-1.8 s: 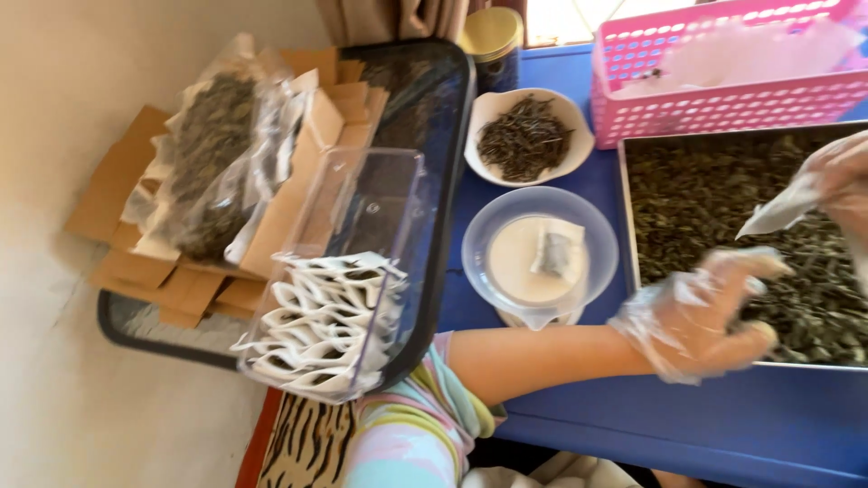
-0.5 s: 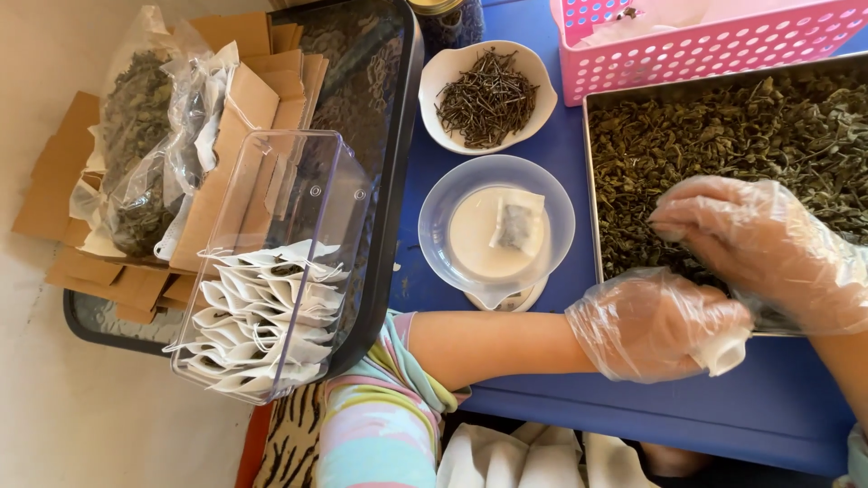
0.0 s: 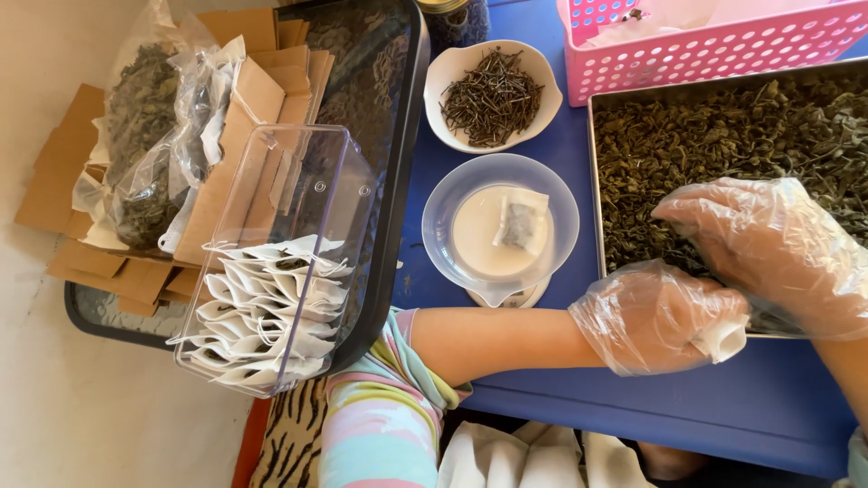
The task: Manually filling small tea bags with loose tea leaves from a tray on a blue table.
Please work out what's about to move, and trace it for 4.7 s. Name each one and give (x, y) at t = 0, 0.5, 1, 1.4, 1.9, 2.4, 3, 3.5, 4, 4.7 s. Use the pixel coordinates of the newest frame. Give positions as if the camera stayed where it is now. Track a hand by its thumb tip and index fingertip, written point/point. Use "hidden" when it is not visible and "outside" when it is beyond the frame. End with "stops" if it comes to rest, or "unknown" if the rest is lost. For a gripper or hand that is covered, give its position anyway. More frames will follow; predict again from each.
white tea bag: (723, 340) (725, 355) (732, 361) (729, 361) (722, 328) (697, 271) (699, 162) (294, 226) hidden hidden
left hand: (744, 333)/(724, 328) (744, 339)/(718, 335) (730, 331)/(734, 333) (733, 341)/(733, 334) (732, 324)/(743, 302) (729, 279)/(754, 222) outside (105, 209)/(168, 151) (271, 255)/(325, 232) (350, 273)/(294, 298)
right hand: (709, 222)/(661, 211) (698, 217)/(663, 214) (683, 232)/(658, 205) (669, 228)/(661, 212) (800, 226)/(719, 218) (704, 276)/(682, 272) (706, 143)/(715, 156) (297, 200)/(304, 189) (379, 188)/(397, 177) (535, 241)/(528, 174)

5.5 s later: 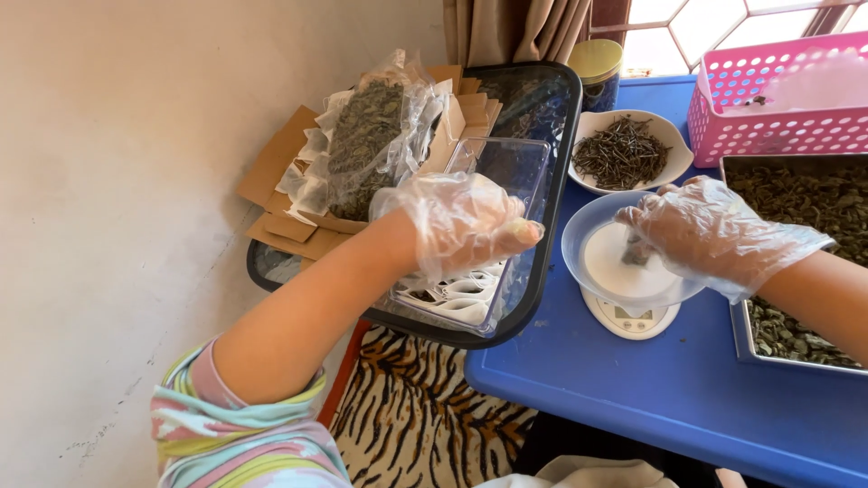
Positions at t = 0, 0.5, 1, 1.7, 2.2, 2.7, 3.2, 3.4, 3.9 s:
filled white tea bag: (640, 247) (566, 143) hidden hidden hidden hidden (478, 227) stops
left hand: (547, 227)/(484, 255) (497, 169)/(470, 194) (471, 133)/(489, 188) (556, 289)/(497, 258) (553, 303)/(486, 272) (548, 276)/(496, 246) outside/(742, 458) outside/(861, 468) (803, 417)/(830, 394)
right hand: (632, 249)/(629, 253) (585, 122)/(575, 113) (458, 210)/(453, 210) (513, 194)/(543, 203) (519, 193)/(541, 200) (597, 253)/(594, 193) (840, 405)/outside (824, 405)/(864, 367) (822, 409)/(848, 365)

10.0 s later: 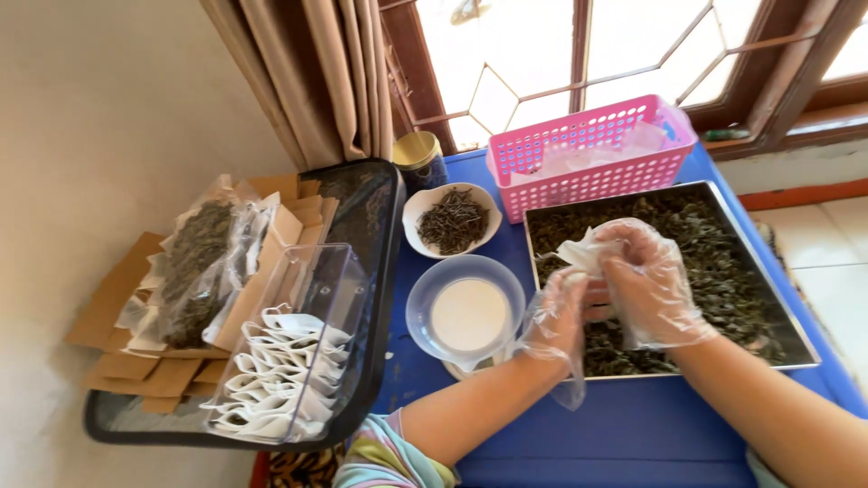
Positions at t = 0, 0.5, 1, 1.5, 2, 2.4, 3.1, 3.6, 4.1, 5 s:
white drawstring tea bag: (580, 255) (561, 268) (545, 273) (548, 276) (551, 272) (547, 266) (546, 269) (548, 269) (545, 272) (545, 276)
left hand: (584, 275)/(590, 269) (562, 284)/(565, 292) (557, 282)/(558, 293) (564, 283)/(561, 295) (558, 281)/(565, 290) (551, 280)/(554, 291) (554, 281)/(553, 291) (551, 279)/(557, 291) (553, 282)/(557, 290) (557, 286)/(559, 298)
right hand: (601, 262)/(587, 245) (587, 265)/(570, 253) (555, 276)/(553, 285) (555, 280)/(554, 288) (565, 276)/(561, 286) (561, 288)/(558, 282) (561, 281)/(558, 292) (561, 280)/(561, 294) (561, 280)/(563, 292) (581, 282)/(569, 300)

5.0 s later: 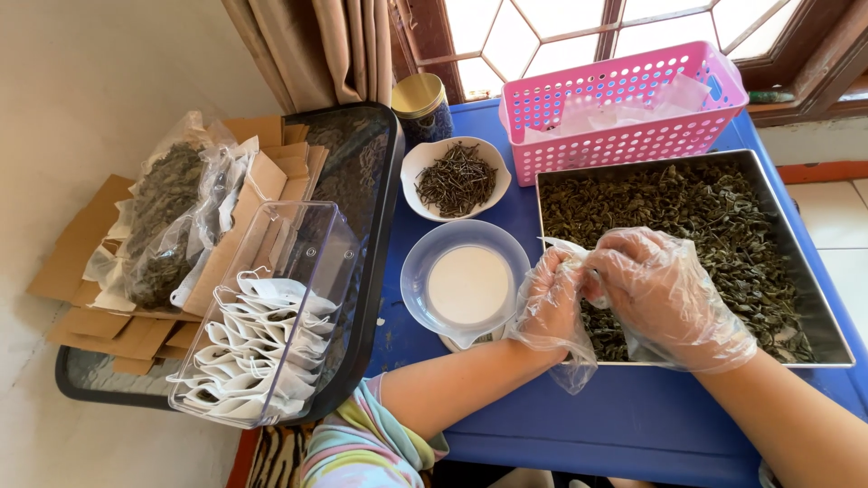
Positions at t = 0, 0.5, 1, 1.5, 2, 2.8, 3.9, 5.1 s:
white drawstring tea bag: (570, 252) (581, 250) (605, 272) (604, 273) (611, 272) (605, 293) (597, 285) (611, 292)
left hand: (582, 263)/(583, 277) (584, 270)/(586, 264) (599, 268)/(596, 276) (597, 271)/(602, 278) (603, 278)/(611, 286) (625, 305)/(626, 290) (603, 282)/(606, 295) (630, 303)/(621, 298)
right hand: (613, 261)/(596, 282) (604, 260)/(593, 276) (589, 281)/(601, 281) (598, 309)/(593, 297) (621, 280)/(603, 277) (622, 296)/(626, 304) (612, 294)/(598, 252) (643, 254)/(620, 217)

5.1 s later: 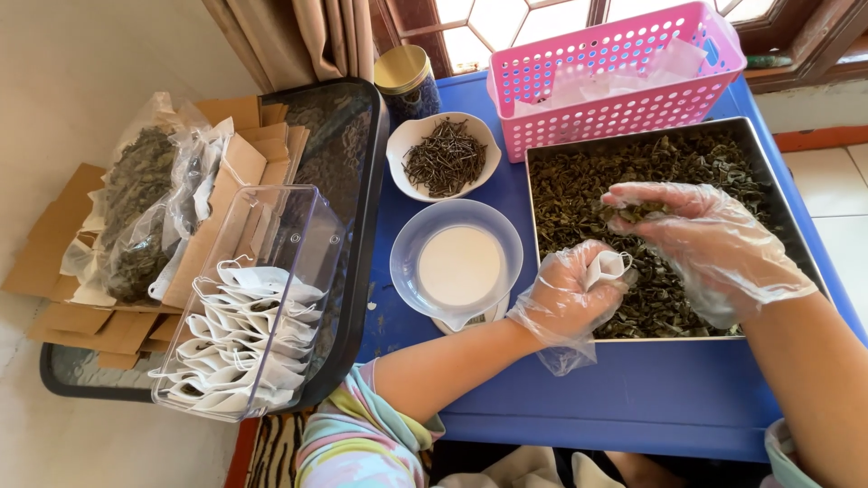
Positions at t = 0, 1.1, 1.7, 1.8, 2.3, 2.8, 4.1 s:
white drawstring tea bag: (606, 268) (607, 269) (607, 275) (604, 274) (603, 269) (596, 275) (608, 237)
pinch of loose tea leaves: (635, 211) (642, 245) (615, 268) (612, 266) (606, 265) hidden hidden
left hand: (625, 279)/(616, 274) (621, 282)/(635, 260) (623, 283)/(632, 257) (622, 283)/(628, 263) (622, 280)/(618, 274) (615, 281)/(619, 264) (600, 248)/(615, 240)
right hand: (639, 229)/(616, 191) (649, 254)/(625, 244) (623, 258)/(611, 240) (618, 259)/(611, 241) (640, 249)/(623, 246) (622, 258)/(592, 269) (644, 237)/(622, 228)

